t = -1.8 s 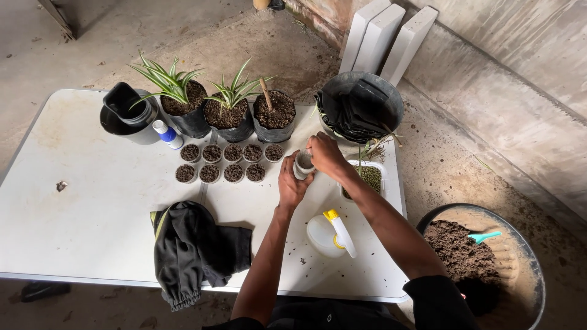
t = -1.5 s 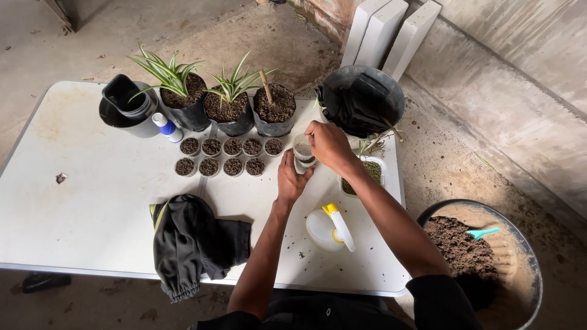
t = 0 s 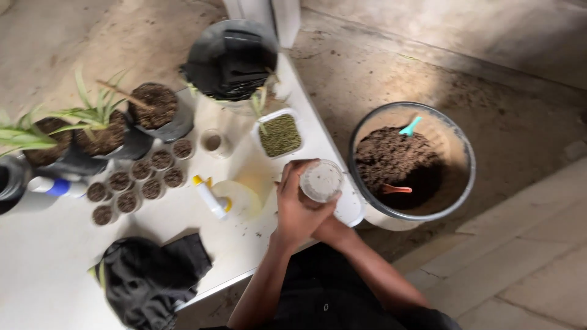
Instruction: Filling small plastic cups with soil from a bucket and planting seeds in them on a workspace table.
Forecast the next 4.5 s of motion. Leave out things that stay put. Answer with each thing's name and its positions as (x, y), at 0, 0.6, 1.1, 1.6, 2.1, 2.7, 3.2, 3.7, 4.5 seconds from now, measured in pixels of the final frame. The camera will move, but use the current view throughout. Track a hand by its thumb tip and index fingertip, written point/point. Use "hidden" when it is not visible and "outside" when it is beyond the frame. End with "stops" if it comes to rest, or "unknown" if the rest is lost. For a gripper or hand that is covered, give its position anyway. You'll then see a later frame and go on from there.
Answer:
small clear plastic cup: (321, 182) (375, 169) (385, 175) stops
small orange plastic spoon: (396, 190) hidden hidden hidden hidden (432, 158) (413, 160) (400, 179) (397, 167)
left hand: (332, 194)/(316, 163) (385, 180)/(368, 159) (390, 185)/(376, 166) (391, 183)/(378, 167) (391, 185)/(377, 166) (391, 181)/(376, 163) (392, 181)/(376, 166) (397, 179)/(381, 164) (392, 179)/(385, 156)
right hand: (320, 200)/(316, 185) (387, 188)/(400, 187) (388, 194)/(398, 189) (394, 177)/(392, 180) (398, 172)/(395, 171) (427, 156)/(420, 151) (414, 163)/(410, 161) (401, 186)/(397, 186) (396, 188)/(387, 191)

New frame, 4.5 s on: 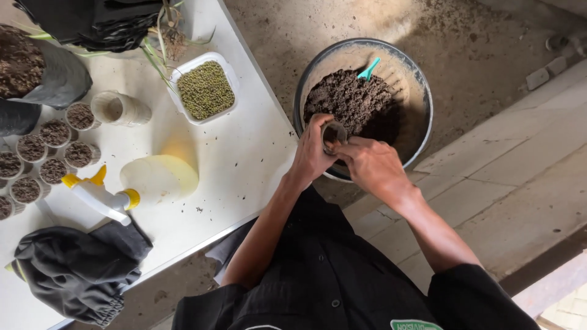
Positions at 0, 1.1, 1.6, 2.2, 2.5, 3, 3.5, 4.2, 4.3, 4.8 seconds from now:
small clear plastic cup: (334, 137) (321, 129) (325, 131) (319, 130) (310, 128) (315, 132) (329, 130) (334, 120) (334, 120) (334, 126)
small orange plastic spoon: (334, 145) (358, 127) (327, 125) (328, 130) (315, 125) (321, 142) (329, 134) (354, 123) (358, 122) (374, 115)
left hand: (341, 141)/(332, 118) (340, 135)/(322, 114) (337, 135)/(322, 116) (334, 134)/(314, 114) (327, 132)/(309, 110) (329, 138)/(316, 113) (337, 141)/(330, 111) (349, 128)/(332, 103) (348, 126)/(330, 104) (349, 134)/(328, 112)
right hand: (342, 156)/(334, 158) (361, 126)/(358, 122) (352, 135)/(336, 128) (343, 135)/(338, 132) (325, 131)/(326, 132) (344, 144)/(327, 155) (346, 142)/(335, 147) (350, 143)/(346, 142) (351, 145)/(346, 145) (383, 120)/(377, 114)

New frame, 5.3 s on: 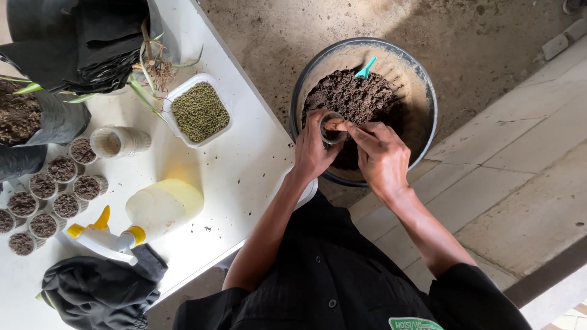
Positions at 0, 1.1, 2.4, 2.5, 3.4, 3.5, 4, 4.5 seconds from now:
small clear plastic cup: (333, 128) (330, 136) (321, 138) (324, 137) (321, 144) (319, 147) (312, 127) (327, 129)
small orange plastic spoon: (338, 126) (337, 144) (327, 150) (331, 142) (322, 160) (328, 149) (367, 116) (345, 148)
left hand: (345, 135)/(326, 111) (347, 138)/(328, 116) (337, 142)/(317, 119) (334, 142)/(317, 117) (328, 142)/(317, 127) (338, 143)/(313, 135) (327, 132)/(304, 113) (342, 134)/(322, 113)
right hand: (360, 132)/(346, 128) (350, 156)/(345, 157) (335, 161)/(329, 157) (342, 157)/(336, 154) (335, 162)/(323, 160) (343, 160)/(339, 160) (382, 124)/(377, 119) (349, 147)/(349, 144)

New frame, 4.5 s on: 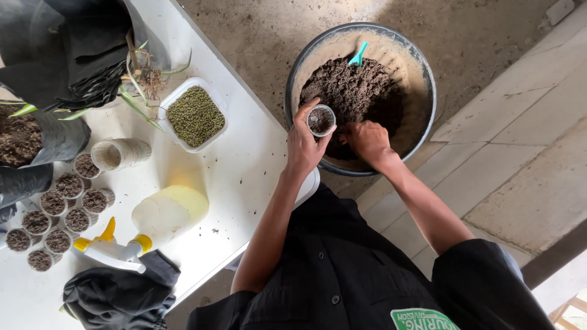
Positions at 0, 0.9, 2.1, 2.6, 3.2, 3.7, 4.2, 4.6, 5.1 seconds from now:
small clear plastic cup: (321, 121) (322, 125) (237, 227) (193, 287) (174, 293) (209, 249) (209, 232) (217, 202) (283, 159)
small orange plastic spoon: (344, 138) (329, 118) (237, 245) (187, 297) (169, 301) (187, 276) (214, 239) (227, 202) (354, 125)
left hand: (336, 124)/(314, 105) (340, 131)/(315, 112) (255, 225)/(220, 222) (208, 272)/(173, 284) (191, 282)/(150, 289) (226, 241)/(199, 235) (234, 217)/(189, 225) (237, 198)/(202, 190) (302, 164)/(276, 141)
right hand: (348, 137)/(348, 135) (346, 125)/(343, 126) (246, 240)/(255, 243) (212, 281)/(197, 292) (195, 287)/(172, 298) (215, 271)/(174, 274) (244, 237)/(214, 235) (253, 215)/(231, 208) (364, 127)/(365, 125)

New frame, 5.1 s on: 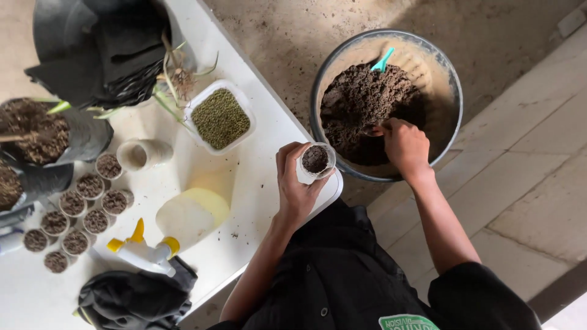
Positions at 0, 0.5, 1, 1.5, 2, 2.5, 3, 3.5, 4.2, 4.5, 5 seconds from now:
small clear plastic cup: (316, 162) (322, 162) (321, 163) (264, 191) (240, 215) (238, 235) (238, 242) (226, 239) (261, 234) (239, 255) (255, 241)
small orange plastic spoon: (376, 131) (372, 143) (373, 132) (266, 178) (238, 230) (245, 251) (234, 247) (233, 252) (253, 252) (236, 262) (239, 262)
left hand: (334, 167)/(309, 144) (339, 169)/(317, 145) (338, 172)/(313, 150) (286, 193)/(253, 172) (256, 223)/(220, 203) (264, 235)/(220, 223) (258, 238)/(219, 230) (240, 241)/(198, 226) (277, 231)/(248, 214) (241, 236)/(225, 236) (270, 228)/(244, 220)
right hand: (387, 133)/(387, 131) (382, 142)/(377, 141) (379, 131)/(370, 129) (300, 186)/(284, 181) (252, 226)/(245, 229) (269, 256)/(241, 251) (267, 248)/(242, 250) (254, 256)/(238, 258) (273, 256)/(255, 258) (257, 267)/(235, 260) (257, 271)/(240, 267)

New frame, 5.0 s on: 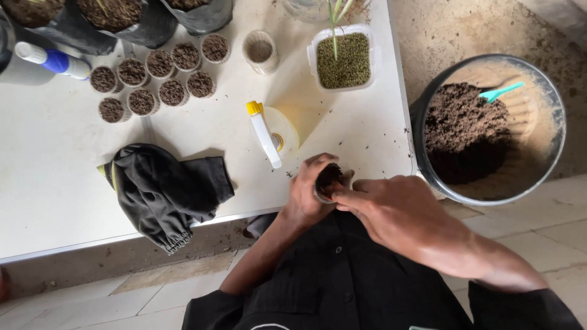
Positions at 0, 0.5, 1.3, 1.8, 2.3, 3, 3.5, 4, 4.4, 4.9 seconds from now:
small clear plastic cup: (331, 184) (332, 187) (330, 185) (338, 188) (345, 184) (340, 183) (336, 200) (341, 209) (343, 210) (336, 201)
small orange plastic spoon: (334, 190) (343, 199) (336, 198) (342, 191) (350, 185) (347, 189) (340, 200) (337, 215) (336, 223) (349, 216)
left hand: (348, 179)/(335, 159) (352, 192)/(337, 173) (344, 179)/(317, 158) (351, 186)/(342, 185) (358, 174)/(348, 159) (353, 183)/(334, 161) (356, 188)/(338, 175) (346, 197)/(339, 181) (348, 195)/(342, 196) (355, 207)/(332, 176)
right hand: (350, 205)/(330, 195) (380, 204)/(344, 200) (365, 215)/(340, 204) (385, 204)/(354, 187) (380, 198)/(362, 185) (380, 208)/(356, 192) (379, 209)/(347, 197) (376, 230)/(338, 213) (352, 230)/(336, 213) (384, 232)/(355, 213)

